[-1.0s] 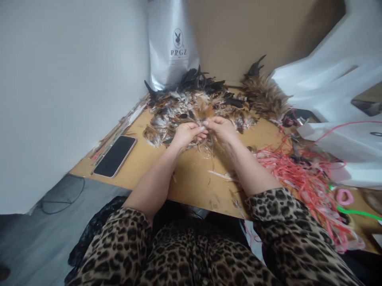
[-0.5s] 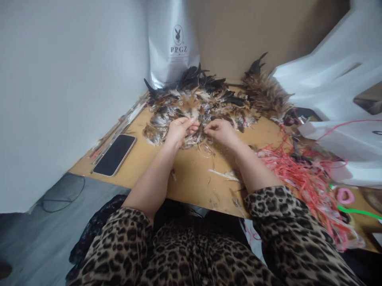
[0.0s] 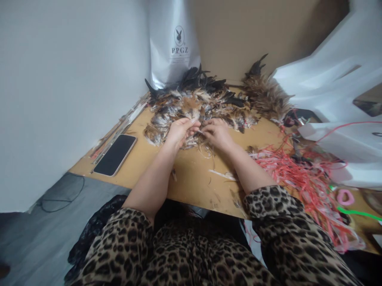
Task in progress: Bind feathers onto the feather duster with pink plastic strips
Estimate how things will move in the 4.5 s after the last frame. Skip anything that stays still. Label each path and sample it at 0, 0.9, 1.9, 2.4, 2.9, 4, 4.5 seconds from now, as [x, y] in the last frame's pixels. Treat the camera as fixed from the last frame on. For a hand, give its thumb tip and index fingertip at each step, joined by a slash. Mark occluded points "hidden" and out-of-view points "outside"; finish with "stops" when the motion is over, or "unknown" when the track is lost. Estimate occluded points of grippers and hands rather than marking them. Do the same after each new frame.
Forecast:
bunch of brown feathers: [191, 108] [203, 116] [201, 115] [206, 120] [206, 118] [180, 103] [183, 103]
left hand: [197, 119]/[195, 123] [205, 128]/[203, 131] [204, 126]/[201, 130] [207, 133]/[205, 137] [207, 133]/[205, 137] [190, 113]/[189, 118] [191, 113]/[190, 118]
right hand: [203, 132]/[201, 133] [209, 129]/[211, 129] [213, 131]/[213, 133] [212, 133]/[213, 136] [214, 127]/[215, 130] [199, 132]/[199, 133] [191, 142]/[189, 141]

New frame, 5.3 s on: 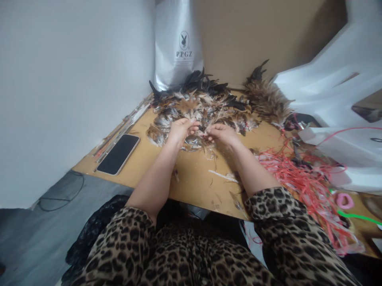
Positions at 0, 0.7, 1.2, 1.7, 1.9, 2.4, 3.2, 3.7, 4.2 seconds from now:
bunch of brown feathers: [190, 109] [203, 118] [205, 118] [205, 118] [206, 115] [189, 102] [200, 115] [204, 118] [207, 114]
long dark feather: hidden hidden hidden hidden hidden [200, 136] [217, 111] [212, 115] hidden
left hand: [197, 118]/[195, 122] [206, 127]/[203, 131] [208, 129]/[205, 133] [208, 130]/[206, 134] [205, 129]/[204, 132] [193, 115]/[193, 117] [202, 125]/[202, 126] [206, 127]/[206, 127] [210, 127]/[208, 131]
right hand: [205, 130]/[209, 132] [206, 127]/[210, 130] [207, 127]/[212, 128] [207, 126]/[212, 128] [214, 120]/[218, 123] [205, 136]/[207, 138] [215, 121]/[216, 123] [212, 120]/[213, 122] [210, 122]/[211, 126]

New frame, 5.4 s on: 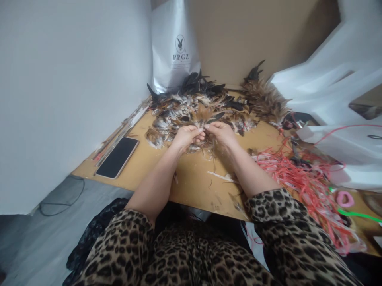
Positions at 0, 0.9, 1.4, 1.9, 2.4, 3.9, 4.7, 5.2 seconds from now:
bunch of brown feathers: [201, 118] [178, 102] [175, 101] [174, 101] [193, 115] [193, 118] [192, 117] [184, 113]
left hand: [205, 129]/[203, 133] [186, 115]/[186, 118] [183, 113]/[183, 117] [181, 113]/[182, 117] [193, 125]/[193, 124] [193, 130]/[191, 132] [196, 128]/[195, 132] [190, 123]/[189, 128]
right hand: [204, 126]/[207, 127] [199, 135]/[199, 135] [191, 141]/[190, 142] [188, 136]/[190, 137] [200, 119]/[201, 122] [195, 126]/[196, 125] [195, 121]/[198, 126] [198, 136]/[201, 138]

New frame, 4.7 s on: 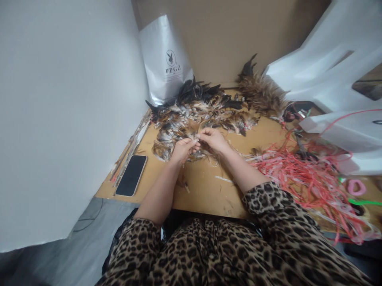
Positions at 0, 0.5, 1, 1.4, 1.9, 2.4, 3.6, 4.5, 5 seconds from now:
bunch of brown feathers: [193, 130] [185, 128] [186, 128] [190, 131] [191, 131] [188, 130] [167, 122] [188, 132] [180, 125]
left hand: [198, 140]/[198, 144] [192, 136]/[192, 140] [192, 137]/[192, 140] [195, 139]/[196, 140] [197, 140]/[197, 141] [194, 139]/[193, 142] [176, 131]/[176, 133] [193, 140]/[194, 138] [188, 134]/[189, 137]
right hand: [196, 135]/[200, 137] [201, 146]/[205, 147] [206, 148]/[207, 149] [201, 132]/[203, 134] [196, 133]/[198, 135] [203, 126]/[205, 129] [182, 163]/[184, 162] [193, 135]/[197, 135] [194, 133]/[196, 136]

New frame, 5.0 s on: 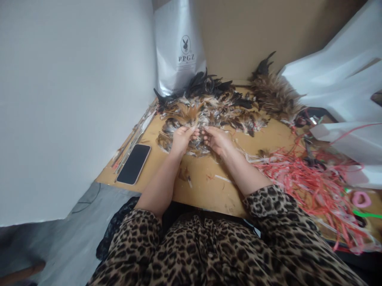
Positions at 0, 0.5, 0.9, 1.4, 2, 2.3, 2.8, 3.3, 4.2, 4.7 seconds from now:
bunch of brown feathers: [190, 117] [195, 120] [198, 122] [200, 122] [183, 113] [182, 112] [182, 116] [192, 121] [198, 123] [199, 124]
left hand: [197, 127]/[197, 130] [201, 129]/[201, 133] [204, 132]/[202, 136] [205, 134]/[204, 138] [189, 123]/[189, 126] [189, 124]/[190, 126] [190, 124]/[190, 126] [200, 130]/[200, 132] [203, 133]/[201, 136] [204, 133]/[204, 137]
right hand: [204, 127]/[205, 130] [203, 127]/[208, 133] [203, 129]/[206, 133] [202, 130]/[207, 134] [193, 150]/[192, 151] [194, 153]/[194, 154] [203, 131]/[205, 131] [205, 129]/[209, 130] [204, 130]/[205, 131] [202, 131]/[206, 134]

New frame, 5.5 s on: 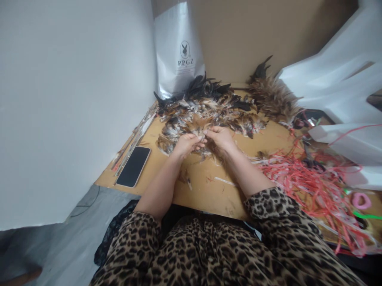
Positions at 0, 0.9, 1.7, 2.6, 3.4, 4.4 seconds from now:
bunch of brown feathers: [199, 126] [189, 121] [175, 115] [178, 117] [183, 119] [195, 127]
small brown feather: hidden hidden [203, 139] [204, 131] [208, 125] [206, 133]
left hand: [204, 137]/[204, 140] [197, 129]/[197, 134] [186, 124]/[186, 127] [188, 126]/[188, 129] [192, 128]/[192, 131] [201, 133]/[201, 137]
right hand: [203, 131]/[205, 134] [198, 138]/[199, 138] [206, 136]/[204, 136] [209, 136]/[208, 133] [206, 133]/[209, 133] [204, 139]/[209, 139]

